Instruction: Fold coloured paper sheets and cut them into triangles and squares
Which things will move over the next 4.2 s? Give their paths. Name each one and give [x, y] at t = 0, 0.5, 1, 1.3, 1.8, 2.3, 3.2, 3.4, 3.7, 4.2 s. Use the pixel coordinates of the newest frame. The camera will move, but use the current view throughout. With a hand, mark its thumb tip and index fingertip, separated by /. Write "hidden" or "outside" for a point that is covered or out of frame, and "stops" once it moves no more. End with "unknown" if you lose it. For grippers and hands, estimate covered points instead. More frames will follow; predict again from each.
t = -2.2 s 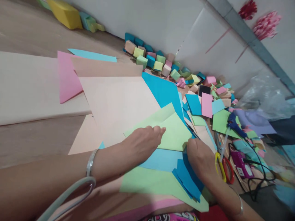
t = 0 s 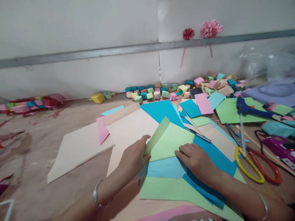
left hand: [145, 153]/[149, 139] [152, 167]/[162, 160] [157, 140]/[162, 135] [170, 146]/[172, 134] [172, 135]/[171, 135] [174, 136]/[173, 125] [171, 146]/[172, 132] [164, 153]/[164, 137] [151, 180]/[156, 159] [167, 158]/[166, 153]
right hand: [182, 153]/[178, 155] [182, 154]/[178, 155] [181, 154]/[175, 151] [181, 154]/[176, 152] [180, 154]/[176, 150] [182, 153]/[176, 149] [176, 131]/[169, 128] [176, 131]/[170, 129] [176, 131]/[170, 128] [184, 125]/[174, 119]

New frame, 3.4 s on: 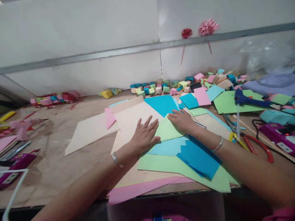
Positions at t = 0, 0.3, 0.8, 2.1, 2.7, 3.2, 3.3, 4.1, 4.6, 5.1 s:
light green paper sheet: [166, 130] [165, 131] [168, 128] [146, 129] [148, 128] [148, 129] stops
slim metal craft knife: [201, 125] [201, 125] hidden [193, 104] [184, 124] [183, 126] [184, 128] [183, 130] [182, 131] [178, 133]
left hand: [160, 137]/[161, 124] [148, 157]/[153, 140] [163, 141]/[163, 137] [158, 134]/[160, 127] [156, 133]/[163, 122] [157, 133]/[165, 126] [158, 133]/[166, 130] unknown
right hand: [173, 120]/[168, 119] [173, 120]/[168, 118] [180, 114]/[172, 109] [195, 109]/[194, 109] [189, 124]/[184, 124] [189, 125]/[181, 126] [189, 126]/[182, 128] [189, 129]/[184, 133] [186, 129]/[182, 134] [182, 132]/[178, 134]

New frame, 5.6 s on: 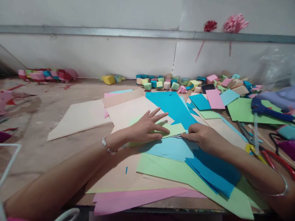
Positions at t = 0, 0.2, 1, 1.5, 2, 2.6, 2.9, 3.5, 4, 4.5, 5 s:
light green paper sheet: [154, 129] [154, 129] [150, 133] [147, 131] [147, 132] [148, 132] [147, 132] [149, 131] [148, 131] [150, 131] [151, 133]
slim metal craft knife: [179, 136] [177, 136] [164, 143] [157, 144] [143, 148] [132, 152] [130, 153] [127, 154] [172, 118] [207, 101] [189, 114]
left hand: [165, 139]/[171, 133] [159, 141]/[168, 133] [157, 144]/[167, 132] [139, 148]/[149, 137] [139, 148]/[149, 137] [140, 147]/[149, 137] [139, 147]/[149, 137] [139, 146]/[150, 136] [139, 148]/[150, 129] [137, 137]/[148, 128] [136, 134]/[148, 133]
right hand: [186, 137]/[183, 138] [187, 136]/[183, 138] [175, 142]/[171, 142] [173, 145]/[167, 144] [161, 147]/[156, 147] [149, 151]/[148, 149] [148, 151]/[146, 149] [143, 153]/[141, 152] [176, 124]/[175, 121] [204, 109]/[205, 111] [192, 117]/[192, 115]

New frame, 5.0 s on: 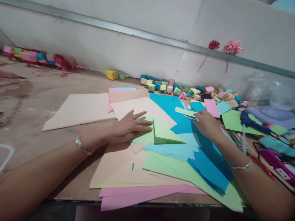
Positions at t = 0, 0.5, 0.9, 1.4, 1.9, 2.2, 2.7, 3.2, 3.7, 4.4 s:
light green paper sheet: [156, 132] [157, 131] [159, 134] [157, 134] [158, 126] [156, 124] [157, 123] [158, 125] [160, 125] [160, 126]
narrow light green paper strip: [187, 112] [195, 115] stops
slim metal craft knife: [192, 118] [203, 125] stops
left hand: [141, 132]/[153, 132] [150, 143]/[156, 139] [153, 153]/[152, 145] [146, 146]/[157, 144] [149, 135]/[154, 135] [147, 130]/[146, 123] [149, 131]/[145, 115] [150, 132]/[146, 114] [155, 131]/[153, 133] [154, 136]/[147, 141]
right hand: [193, 121]/[193, 120] [173, 138]/[171, 132] [174, 135]/[167, 124] [167, 137]/[161, 137] [171, 135]/[171, 139] [172, 134]/[175, 138] [171, 132]/[175, 137] [171, 133]/[174, 136] [167, 138]/[165, 137] [185, 139]/[184, 144]

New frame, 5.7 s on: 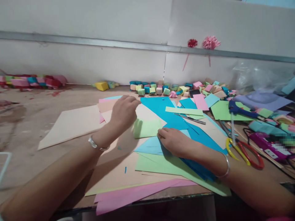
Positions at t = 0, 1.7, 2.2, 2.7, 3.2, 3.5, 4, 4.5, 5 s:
light green paper sheet: [148, 128] [140, 123] [141, 125] [141, 125] [142, 126] [144, 126] [149, 126] [150, 125] [148, 127]
slim metal craft knife: [193, 119] [168, 125] [166, 126] [168, 128] [163, 130] [162, 130] [161, 132] [154, 136] [154, 137]
left hand: [134, 108]/[142, 107] [150, 123]/[146, 125] [154, 125]/[158, 122] [154, 127]/[158, 121] [154, 127]/[158, 121] [152, 125]/[156, 121] [144, 136]/[151, 129] [144, 135]/[151, 130] [134, 142]/[142, 133]
right hand: [164, 139]/[161, 142] [178, 125]/[172, 124] [175, 126]/[167, 126] [172, 127]/[170, 130] [168, 129]/[168, 134] [168, 129]/[164, 134] [168, 130]/[162, 133] [160, 136]/[157, 138] [162, 136]/[157, 138]

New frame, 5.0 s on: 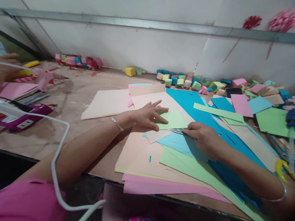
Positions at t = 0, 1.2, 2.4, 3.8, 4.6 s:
light green paper sheet: [172, 120] [172, 120] [174, 121] [253, 124] [253, 124]
slim metal craft knife: [179, 131] [211, 126] [222, 138] stops
small light green paper piece: hidden hidden [218, 101] [221, 107] [221, 107]
pale peach paper sheet with a creased edge: [154, 102] [154, 102] [154, 102] [170, 123] [164, 128]
left hand: [158, 131]/[167, 124] [159, 128]/[174, 119] [169, 130]/[173, 113] [163, 118]/[164, 117] [151, 105]/[149, 88]
right hand: [190, 132]/[181, 132] [220, 125]/[216, 125] [213, 108]/[214, 104] unknown

